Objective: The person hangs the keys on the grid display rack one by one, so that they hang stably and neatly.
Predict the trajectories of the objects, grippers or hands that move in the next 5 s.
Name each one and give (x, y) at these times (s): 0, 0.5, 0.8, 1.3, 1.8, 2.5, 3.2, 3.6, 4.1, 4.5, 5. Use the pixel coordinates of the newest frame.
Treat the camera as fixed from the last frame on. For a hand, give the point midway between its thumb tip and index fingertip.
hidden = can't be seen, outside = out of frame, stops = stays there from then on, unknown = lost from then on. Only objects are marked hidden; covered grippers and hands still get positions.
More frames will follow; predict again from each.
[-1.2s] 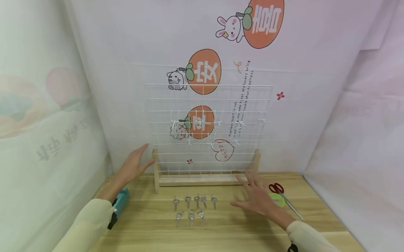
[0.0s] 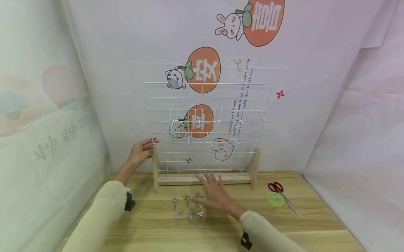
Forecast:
silver key with ring: (175, 203) (175, 203) (175, 203) (176, 205) (174, 203) (174, 188) (174, 150) (171, 138) (172, 133) stops
right hand: (197, 186) (185, 189) (181, 192) (178, 199) (177, 197) (177, 182) (177, 143) (176, 129) (178, 127) (182, 133) (189, 148)

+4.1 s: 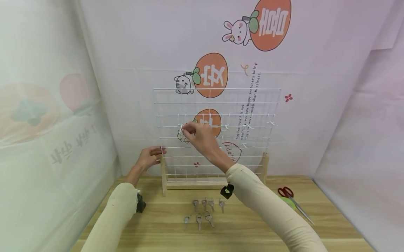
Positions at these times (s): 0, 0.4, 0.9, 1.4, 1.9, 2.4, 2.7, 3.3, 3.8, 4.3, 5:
silver key with ring: (196, 204) (196, 204) (196, 204) (196, 204) (196, 204) (196, 204) (197, 204) (196, 206) (194, 198) (196, 187) (207, 152)
right hand: (187, 131) (190, 137) (197, 152) (199, 171) (201, 187) (199, 196) (198, 198) (197, 199) (198, 194) (199, 181) (210, 143)

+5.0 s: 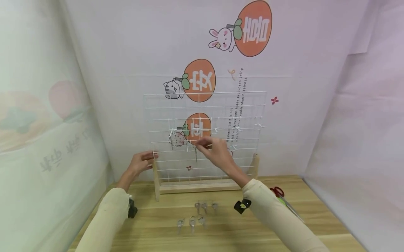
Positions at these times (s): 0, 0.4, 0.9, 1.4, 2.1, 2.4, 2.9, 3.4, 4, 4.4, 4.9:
silver key with ring: (196, 154) (200, 141) (198, 136) stops
silver key with ring: (198, 207) (198, 207) (198, 207) (198, 207) (198, 207) (198, 207) (198, 207) (198, 207) (198, 207) (197, 206) (199, 199)
right hand: (200, 146) (203, 134) (202, 130) (202, 130) (206, 143) (206, 154) (205, 180) (205, 193) (202, 200) (201, 200) (202, 194)

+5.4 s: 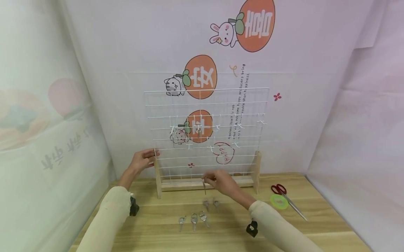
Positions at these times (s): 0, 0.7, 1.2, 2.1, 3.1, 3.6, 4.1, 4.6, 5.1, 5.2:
silver key with ring: (205, 187) (212, 158) (219, 138) (218, 135) stops
right hand: (207, 181) (216, 151) (224, 131) (224, 131) (216, 162) (214, 178) (214, 190) (211, 196) (209, 200) (210, 200)

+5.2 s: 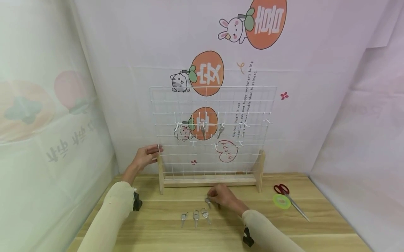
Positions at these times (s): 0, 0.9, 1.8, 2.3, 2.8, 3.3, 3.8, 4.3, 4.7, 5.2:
silver key with ring: (208, 202) (213, 199) (223, 183) (234, 165) (243, 142) (249, 135) (247, 134) (243, 132) stops
right hand: (212, 198) (216, 193) (228, 179) (240, 161) (251, 136) (256, 128) (255, 128) (255, 129) (254, 141) (244, 161)

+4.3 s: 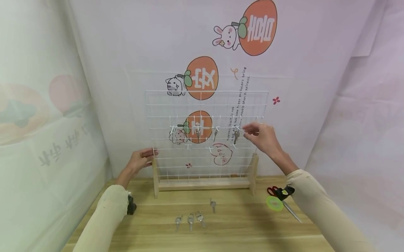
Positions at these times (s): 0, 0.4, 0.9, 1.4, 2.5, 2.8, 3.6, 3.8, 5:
silver key with ring: (213, 206) (213, 206) (213, 206) (213, 206) (212, 203) (213, 203) (220, 202) (226, 198) (254, 164)
right hand: (248, 132) (247, 143) (238, 163) (229, 182) (217, 198) (215, 200) (227, 196) (231, 194) (259, 159)

